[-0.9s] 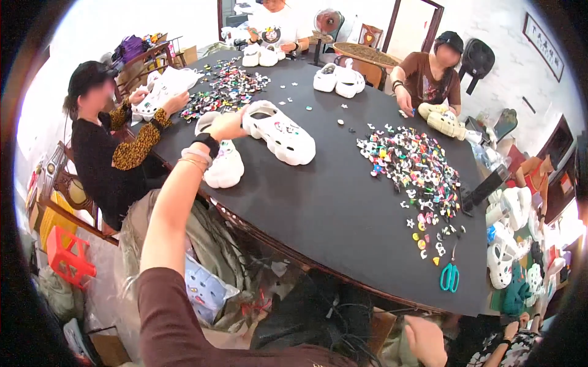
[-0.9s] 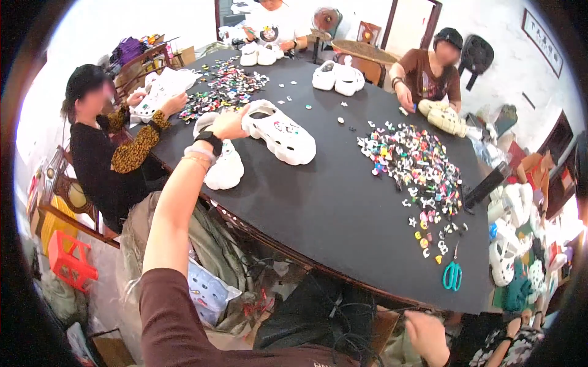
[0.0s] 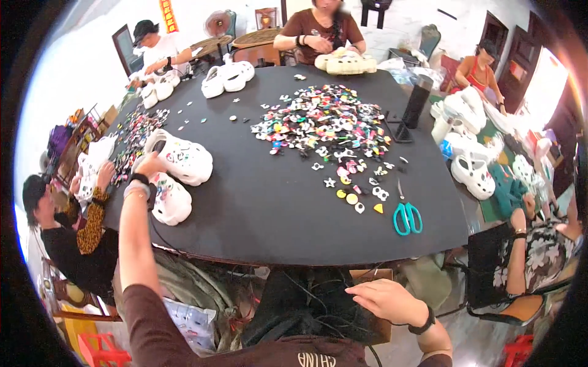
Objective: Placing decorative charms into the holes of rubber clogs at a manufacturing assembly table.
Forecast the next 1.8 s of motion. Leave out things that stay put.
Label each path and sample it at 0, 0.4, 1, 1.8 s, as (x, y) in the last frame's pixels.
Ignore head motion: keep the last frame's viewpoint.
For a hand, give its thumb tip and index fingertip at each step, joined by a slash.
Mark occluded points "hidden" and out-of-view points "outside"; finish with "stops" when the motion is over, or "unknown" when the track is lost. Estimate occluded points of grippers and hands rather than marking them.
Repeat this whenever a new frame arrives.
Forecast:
pair of white clogs with charms: (175, 174) (241, 211) (295, 216) (295, 216)
teal-handled scissors: (406, 212) (406, 212) (406, 212) (423, 222)
left hand: (165, 165)/(160, 160) (220, 203)/(230, 199) (236, 251)/(253, 231) (306, 283)/(307, 275)
right hand: (357, 301)/(351, 291) (328, 295)/(320, 274) (374, 218)/(376, 206) (423, 230)/(426, 224)

